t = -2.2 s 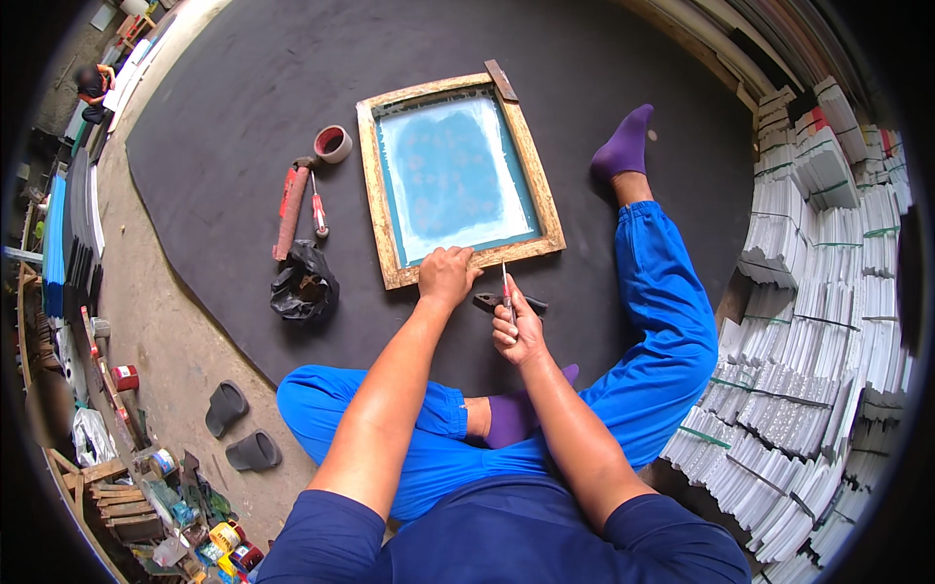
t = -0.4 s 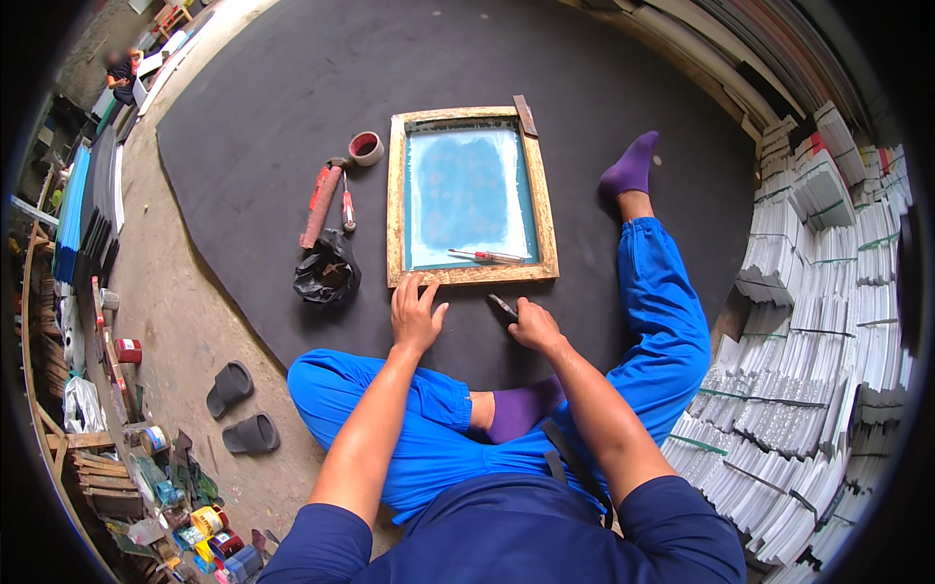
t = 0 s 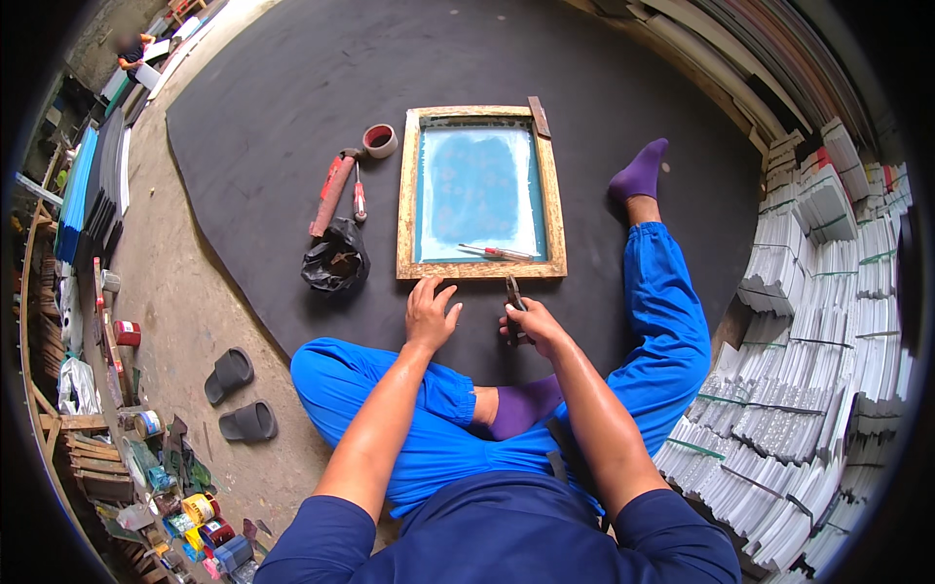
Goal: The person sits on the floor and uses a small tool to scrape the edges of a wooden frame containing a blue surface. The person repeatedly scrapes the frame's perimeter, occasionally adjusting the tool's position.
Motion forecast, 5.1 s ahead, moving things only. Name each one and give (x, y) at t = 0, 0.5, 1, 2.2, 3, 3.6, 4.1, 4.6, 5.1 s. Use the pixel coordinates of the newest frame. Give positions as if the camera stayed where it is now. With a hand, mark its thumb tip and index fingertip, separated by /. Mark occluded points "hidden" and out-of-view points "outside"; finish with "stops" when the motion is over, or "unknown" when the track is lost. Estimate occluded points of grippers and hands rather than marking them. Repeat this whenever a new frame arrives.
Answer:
black pliers: (514, 305) (527, 301) (530, 298) (455, 341) (507, 296) (504, 292) (505, 296) (479, 323) (465, 337)
left hand: (458, 306)/(453, 288) (459, 303)/(453, 290) (456, 301)/(451, 291) (432, 306)/(432, 313) (446, 307)/(438, 286) (452, 306)/(444, 286) (452, 307)/(443, 288) (449, 313)/(446, 297) (438, 313)/(436, 310)
right hand: (506, 306)/(505, 308) (515, 302)/(518, 305) (520, 301)/(526, 310) (449, 348)/(455, 353) (497, 300)/(507, 308) (499, 302)/(510, 304) (501, 307)/(508, 306) (471, 334)/(471, 335) (459, 344)/(460, 342)

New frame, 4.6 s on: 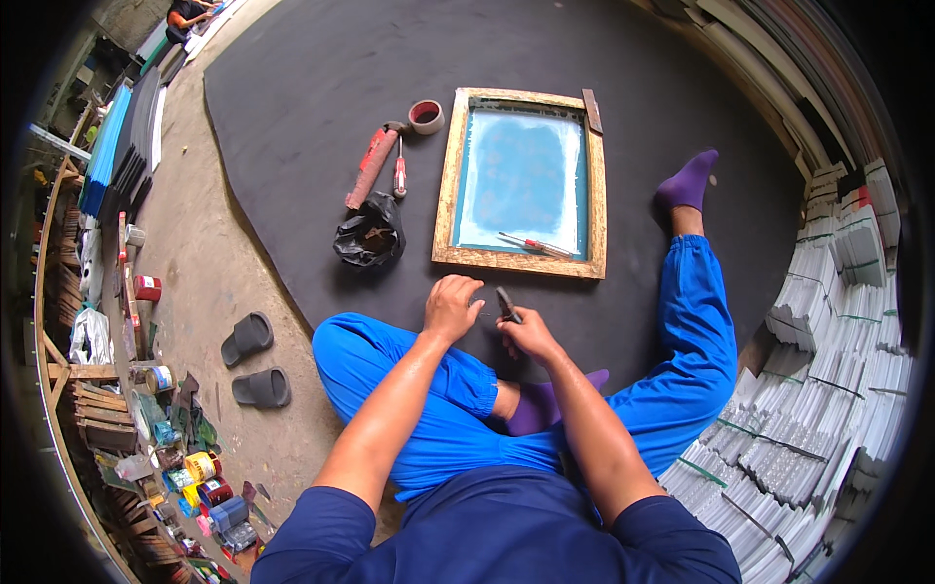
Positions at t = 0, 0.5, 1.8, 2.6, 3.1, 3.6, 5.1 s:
black pliers: (510, 314) (494, 327) (542, 289) (511, 320) (543, 294) (546, 293) (537, 296)
left hand: (480, 300)/(480, 284) (469, 299)/(467, 296) (485, 304)/(469, 305) (473, 303)/(470, 302) (480, 309)/(466, 310) (486, 305)/(474, 308) (476, 311)/(461, 310)
right hand: (500, 324)/(500, 325) (487, 333)/(488, 331) (533, 299)/(532, 294) (499, 326)/(499, 324) (531, 294)/(535, 299) (540, 297)/(539, 304) (523, 297)/(526, 298)

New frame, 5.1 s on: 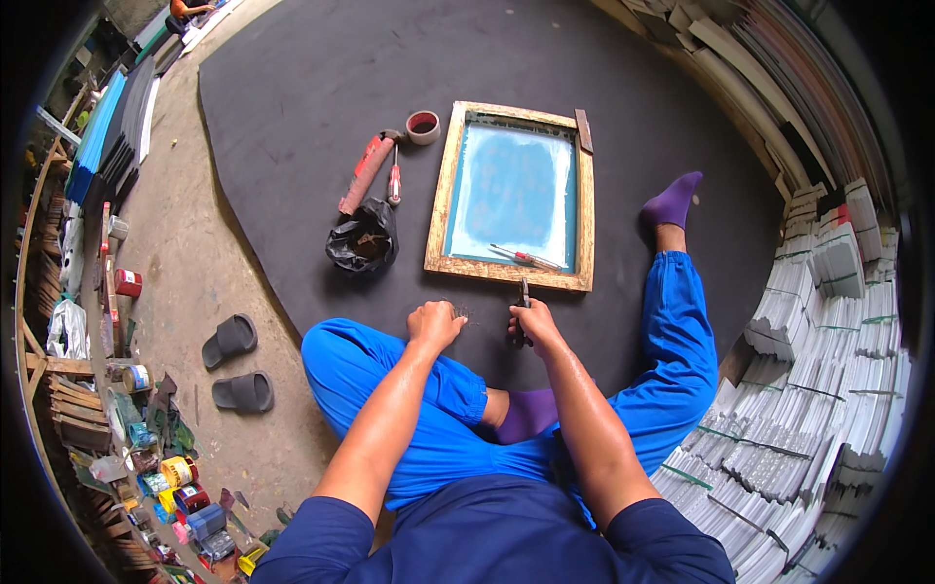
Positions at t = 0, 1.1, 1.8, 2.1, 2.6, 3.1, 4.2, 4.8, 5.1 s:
black pliers: (524, 308) (499, 325) (518, 313) (526, 305) (527, 303) (525, 302) (524, 313) (540, 301) (540, 300)
left hand: (464, 321)/(449, 320) (472, 312)/(468, 305) (457, 327)/(444, 322) (471, 310)/(460, 286) (475, 310)/(466, 283) (472, 310)/(462, 286) (453, 324)/(441, 324) (464, 322)/(446, 320) (467, 317)/(448, 318)
right hand: (511, 308)/(513, 310) (491, 336)/(486, 331) (506, 314)/(507, 311) (516, 306)/(518, 308) (520, 309)/(520, 314) (518, 311)/(515, 306) (514, 319)/(515, 317) (530, 303)/(532, 302) (536, 305)/(533, 309)

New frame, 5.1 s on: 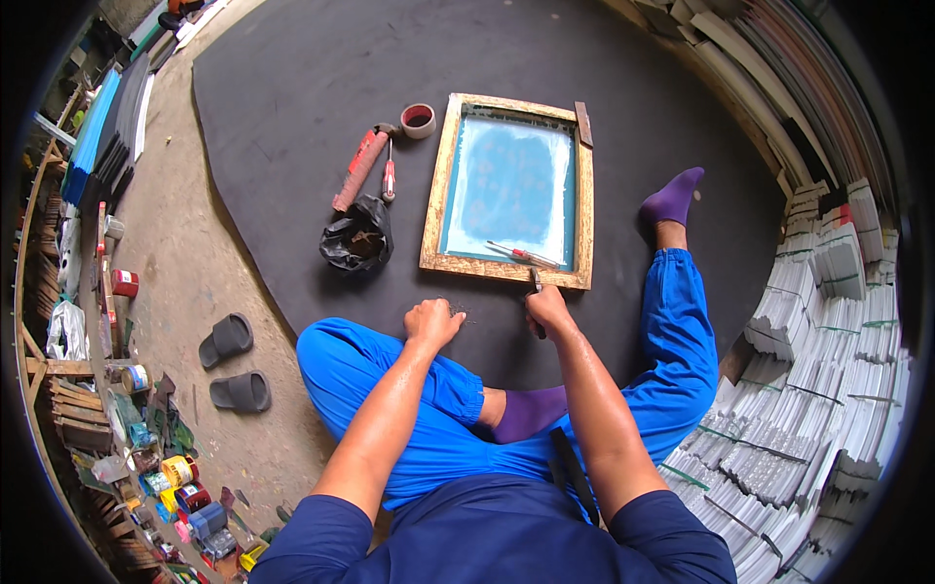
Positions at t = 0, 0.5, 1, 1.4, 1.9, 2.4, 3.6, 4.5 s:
black pliers: (538, 298) (531, 299) (475, 336) (507, 319) (531, 299) (538, 298) (486, 342) (530, 297)
right hand: (533, 303)/(530, 307) (520, 311)/(516, 303) (471, 348)/(463, 342) (493, 325)/(495, 322) (519, 296)/(522, 299) (530, 297)/(530, 302) (481, 350)/(477, 340) (525, 299)/(525, 306)

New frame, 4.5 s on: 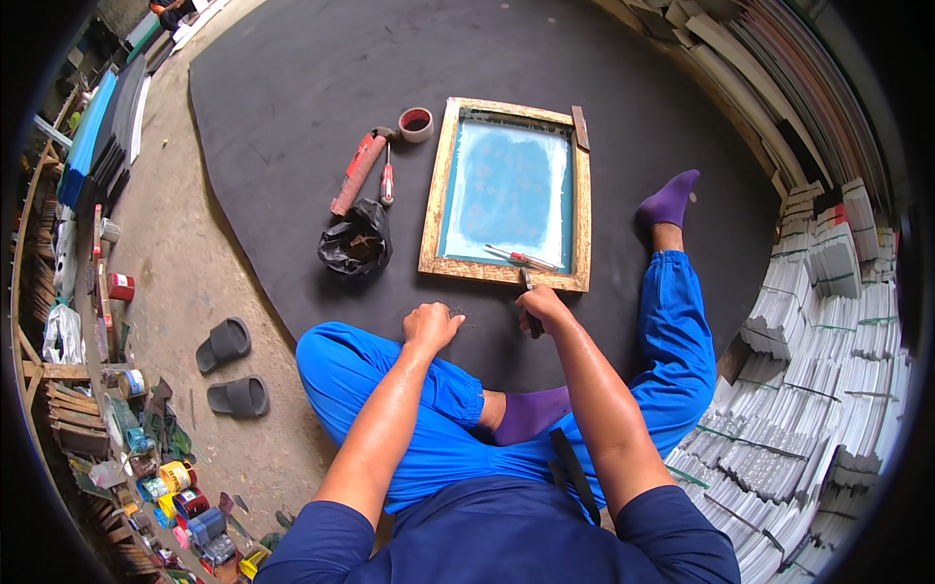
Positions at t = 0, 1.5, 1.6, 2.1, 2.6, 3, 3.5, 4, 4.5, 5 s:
black pliers: (529, 299) (520, 308) (519, 308) (520, 302) (492, 336) (485, 346) (517, 310) (521, 304) (516, 306) (504, 318)
left hand: (461, 318)/(443, 323) (455, 326)/(443, 324) (455, 327)/(442, 326) (461, 319)/(447, 321) (469, 315)/(466, 312) (459, 315)/(454, 314) (458, 321)/(443, 321) (463, 318)/(449, 319) (465, 313)/(449, 319) (467, 315)/(459, 312)
right hand: (523, 301)/(524, 309) (510, 306)/(510, 305) (509, 306)/(508, 307) (511, 303)/(510, 306) (488, 347)/(482, 342) (482, 354)/(474, 340) (506, 311)/(506, 310) (511, 307)/(513, 313) (508, 309)/(508, 315) (491, 330)/(482, 324)

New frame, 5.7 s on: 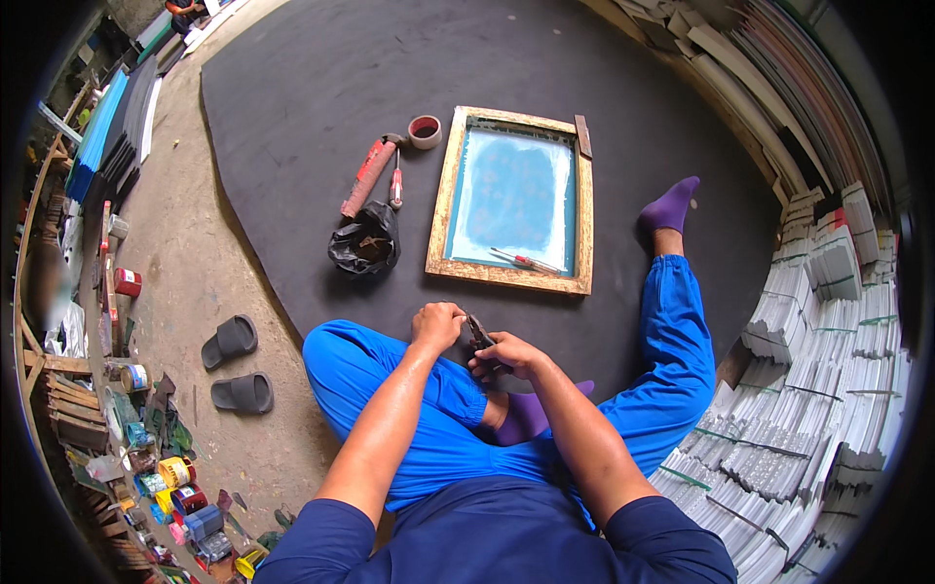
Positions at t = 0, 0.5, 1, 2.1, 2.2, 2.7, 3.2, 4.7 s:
black pliers: (484, 345) (516, 316) (517, 314) (513, 309) (511, 313) (481, 342) (519, 315) (517, 305)
right hand: (476, 352)/(472, 344) (504, 315)/(506, 318) (506, 313)/(509, 316) (501, 321)/(499, 314) (499, 325)/(496, 318) (472, 347)/(470, 346) (507, 307)/(508, 315) (510, 314)/(520, 311)

